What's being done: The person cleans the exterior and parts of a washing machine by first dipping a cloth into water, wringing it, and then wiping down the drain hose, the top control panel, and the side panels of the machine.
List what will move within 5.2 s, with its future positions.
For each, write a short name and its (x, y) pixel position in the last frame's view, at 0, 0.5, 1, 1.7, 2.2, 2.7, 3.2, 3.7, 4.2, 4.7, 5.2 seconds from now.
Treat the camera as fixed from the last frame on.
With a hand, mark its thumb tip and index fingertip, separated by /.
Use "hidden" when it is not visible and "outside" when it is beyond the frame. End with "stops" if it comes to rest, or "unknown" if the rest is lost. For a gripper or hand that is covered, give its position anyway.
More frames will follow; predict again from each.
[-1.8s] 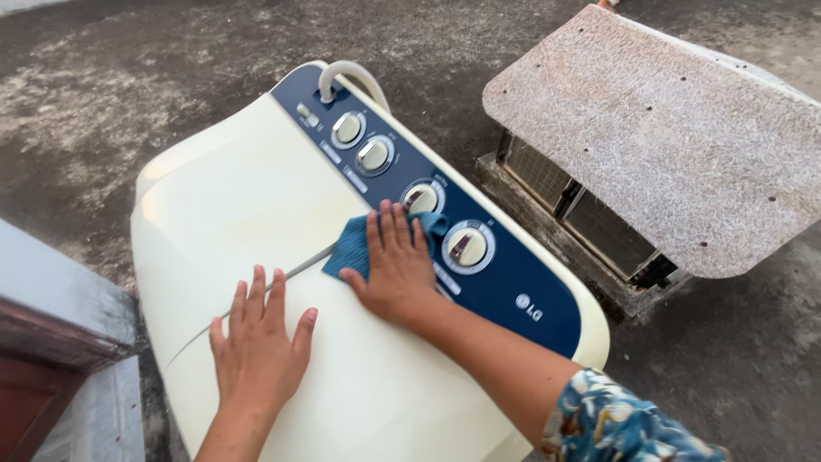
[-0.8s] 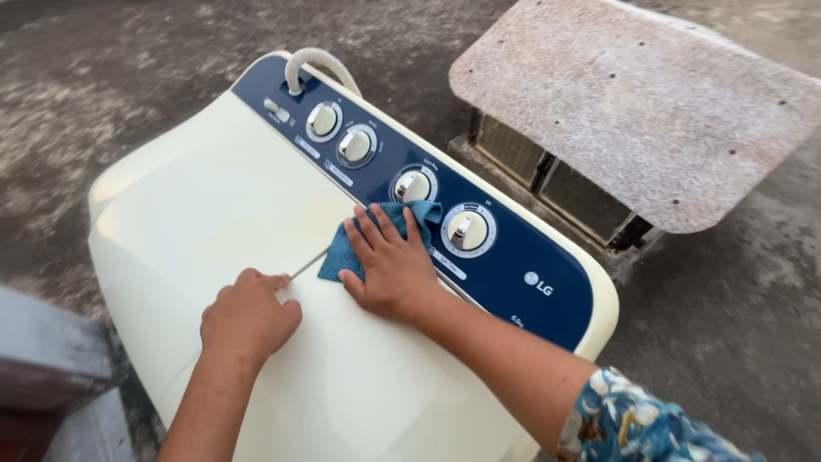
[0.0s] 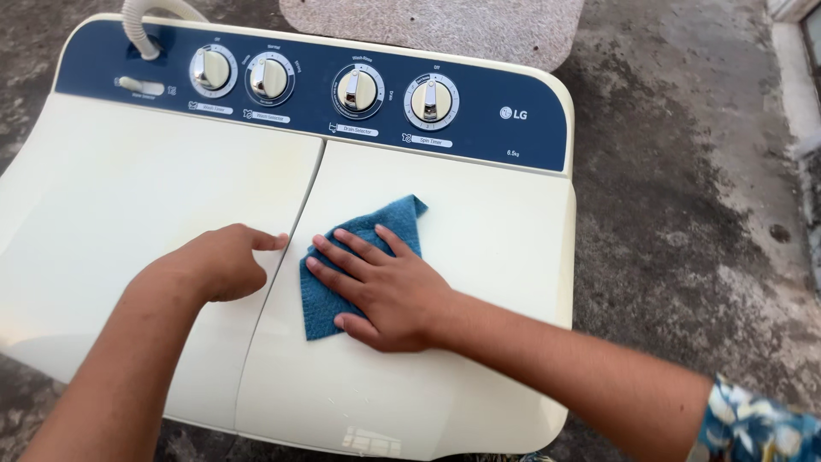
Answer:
blue cleaning cloth: (359, 261) (318, 200) (392, 203) (480, 271) (362, 277) (468, 317) (450, 342) (324, 304) (310, 220) (314, 163) (336, 133)
left hand: (229, 278)/(285, 240) (239, 285)/(278, 251) (281, 287)/(269, 255) (285, 270)/(302, 227) (295, 285)/(301, 253) (412, 353)/(449, 283) (389, 395)/(412, 323) (269, 353)/(281, 279) (260, 250)/(284, 195) (271, 211)/(285, 171) (336, 64)/(334, 24)
right hand: (341, 320)/(313, 261) (302, 245)/(266, 200) (366, 242)/(365, 184) (421, 271)/(481, 232) (301, 321)/(313, 258) (409, 386)/(413, 315) (384, 398)/(390, 336) (264, 363)/(264, 300) (242, 273)/(257, 231) (260, 227)/(274, 197) (313, 162)/(325, 103)

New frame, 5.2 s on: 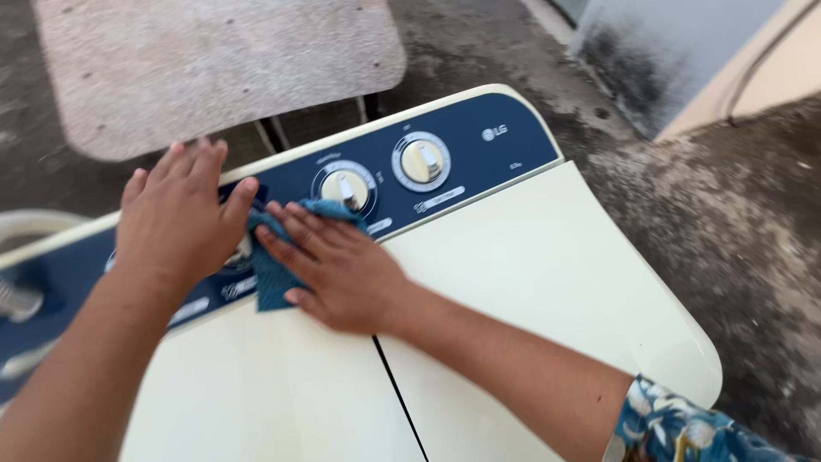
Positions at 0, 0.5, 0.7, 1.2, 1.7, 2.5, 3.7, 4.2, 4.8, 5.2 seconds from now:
blue cleaning cloth: (295, 250) (293, 189) (272, 199) (364, 208) (366, 154) (337, 115) (479, 97) (458, 81) (438, 91) (426, 97)
left hand: (253, 181)/(217, 139) (302, 104)/(300, 123) (338, 96)/(340, 104) (343, 103)/(341, 119) (345, 108)/(339, 124) (332, 96)/(318, 128) (331, 119)/(314, 141) (328, 120)/(319, 113) (299, 78)/(285, 45) (313, 124)/(298, 159)
right hand: (289, 296)/(265, 227) (263, 239)/(243, 182) (275, 256)/(236, 194) (326, 235)/(361, 179) (317, 190)/(327, 126) (305, 169)/(311, 96) (451, 104)/(487, 62) (454, 64)/(452, 65) (330, 118)/(347, 129) (431, 75)/(446, 99)

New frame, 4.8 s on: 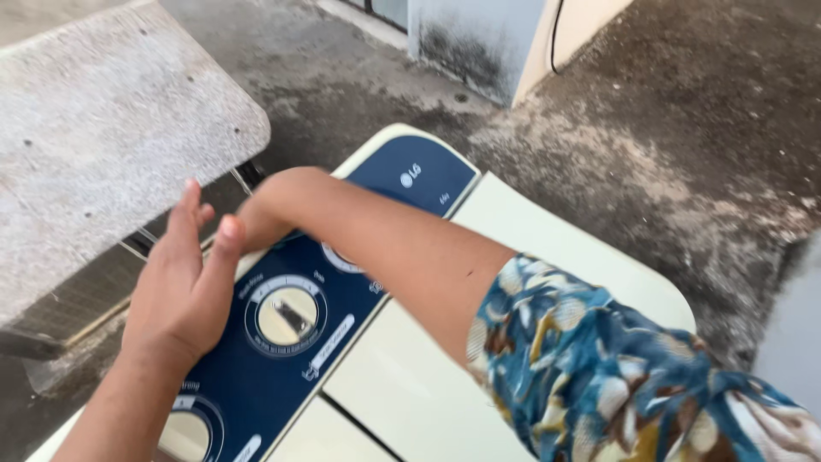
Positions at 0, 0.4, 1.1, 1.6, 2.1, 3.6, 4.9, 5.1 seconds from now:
blue cleaning cloth: (353, 156) (341, 164) (366, 137) (401, 172) (377, 238) (227, 329) outside outside
left hand: (233, 219)/(181, 181) (248, 248)/(237, 287) (366, 205)/(337, 145) (366, 225)/(336, 167) (347, 319)/(331, 252) (274, 445)/(195, 333) outside outside
right hand: (259, 231)/(275, 230) (339, 143)/(359, 157) (363, 139)/(369, 134) (401, 199)/(415, 147) (368, 285)/(372, 238) (260, 365)/(219, 358) outside outside

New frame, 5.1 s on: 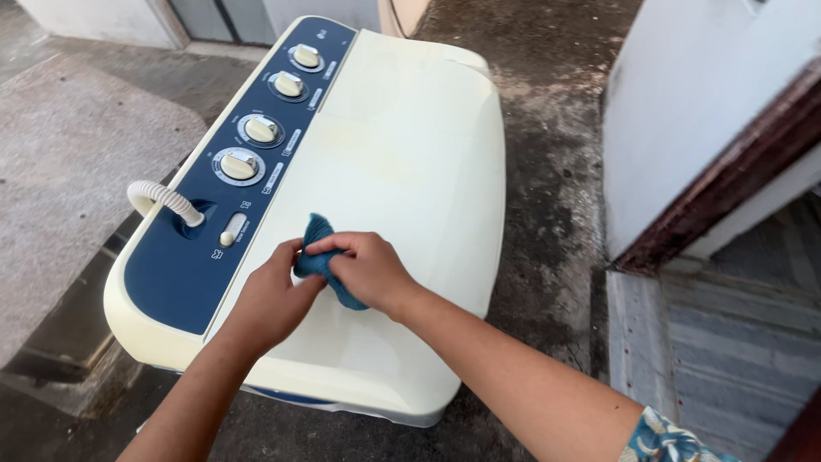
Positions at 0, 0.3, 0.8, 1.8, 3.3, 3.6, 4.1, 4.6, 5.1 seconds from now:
blue cleaning cloth: (323, 262) (370, 255) (467, 271) (632, 141) (448, 128) (425, 97) (448, 38) (483, 56) (442, 160)
left hand: (323, 278)/(297, 244) (365, 257)/(344, 231) (460, 220)/(462, 227) (596, 88)/(576, 87) (416, 161)/(391, 138) (411, 131)/(387, 100) (446, 48)/outside unknown
right hand: (334, 266)/(309, 256) (383, 245)/(375, 221) (487, 258)/(474, 230) (703, 98)/(674, 109) (436, 131)/(414, 108) (417, 90)/(391, 78) (464, 10)/outside (472, 65)/(480, 16) (428, 195)/(430, 147)

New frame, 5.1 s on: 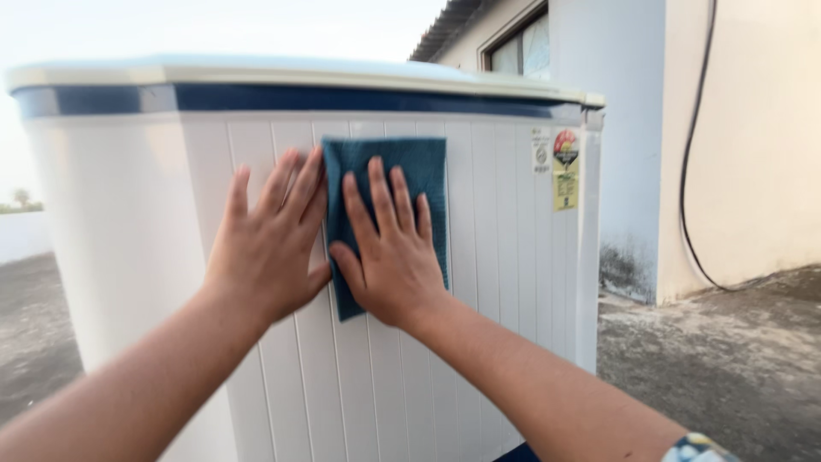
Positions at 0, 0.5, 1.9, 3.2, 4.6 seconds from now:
blue cleaning cloth: (385, 218) (359, 224) (213, 295) (260, 298) (485, 270)
left hand: (331, 263)/(327, 173) (284, 280)/(273, 199) (118, 6)/(158, 42) (160, 319)/(138, 261) (291, 277)/(286, 231)
right hand: (338, 246)/(352, 178) (327, 278)/(317, 206) (204, 373)/(141, 319) (244, 366)/(180, 321) (451, 273)/(497, 237)

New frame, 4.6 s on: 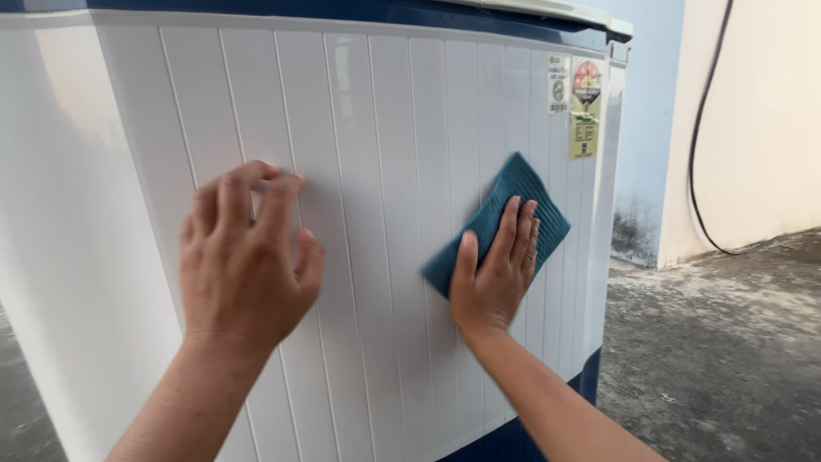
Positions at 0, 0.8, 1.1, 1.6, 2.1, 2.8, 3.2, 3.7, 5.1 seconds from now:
blue cleaning cloth: (503, 234) (318, 123) (291, 77) (258, 104) (288, 263) (278, 223) (294, 224) (282, 109) (240, 95)
left hand: (297, 238)/(291, 186) (240, 216)/(235, 174) (241, 211)/(232, 167) (227, 214)/(219, 155) (175, 194)/(186, 152) (187, 195)/(195, 161) (201, 202)/(214, 169) (201, 205)/(217, 174) (175, 199)/(172, 148)
right hand: (466, 236)/(516, 199) (298, 149)/(292, 88) (271, 72)/(269, 31) (240, 111)/(233, 68) (284, 243)/(280, 216) (290, 202)/(280, 182) (270, 233)/(270, 178) (247, 136)/(257, 67) (190, 143)/(208, 56)

